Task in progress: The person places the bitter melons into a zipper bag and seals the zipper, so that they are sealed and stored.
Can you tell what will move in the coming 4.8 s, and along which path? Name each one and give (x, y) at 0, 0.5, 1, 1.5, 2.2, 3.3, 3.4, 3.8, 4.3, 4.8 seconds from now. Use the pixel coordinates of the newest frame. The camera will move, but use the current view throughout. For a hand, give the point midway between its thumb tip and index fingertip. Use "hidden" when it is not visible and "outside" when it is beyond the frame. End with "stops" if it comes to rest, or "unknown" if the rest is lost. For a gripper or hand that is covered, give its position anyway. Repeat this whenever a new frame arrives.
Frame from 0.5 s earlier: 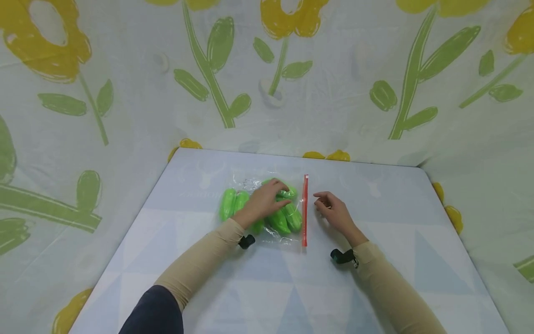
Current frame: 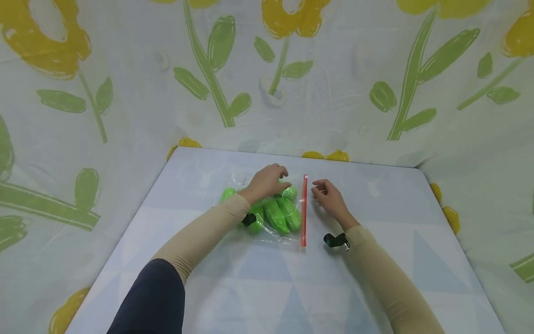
left hand: (287, 182) (294, 175) (299, 172) (304, 173) (302, 174) (301, 172) stops
right hand: (311, 186) (308, 177) (305, 176) (305, 177) (304, 177) (302, 183) (302, 184) stops

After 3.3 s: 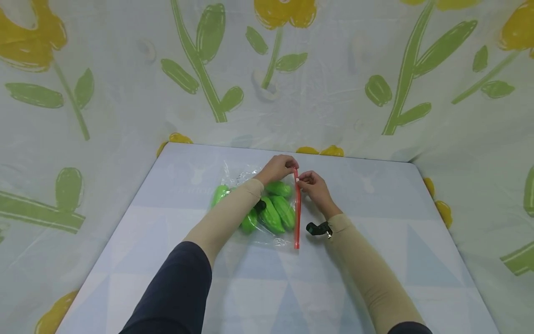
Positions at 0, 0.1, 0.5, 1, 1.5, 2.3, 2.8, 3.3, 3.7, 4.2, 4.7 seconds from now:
left hand: (295, 169) (295, 169) (294, 167) (293, 167) (293, 165) (291, 163) (289, 162) stops
right hand: (297, 179) (297, 181) (296, 186) (295, 185) (295, 184) (294, 187) (294, 196) (295, 204) (296, 215) (296, 226) (295, 235)

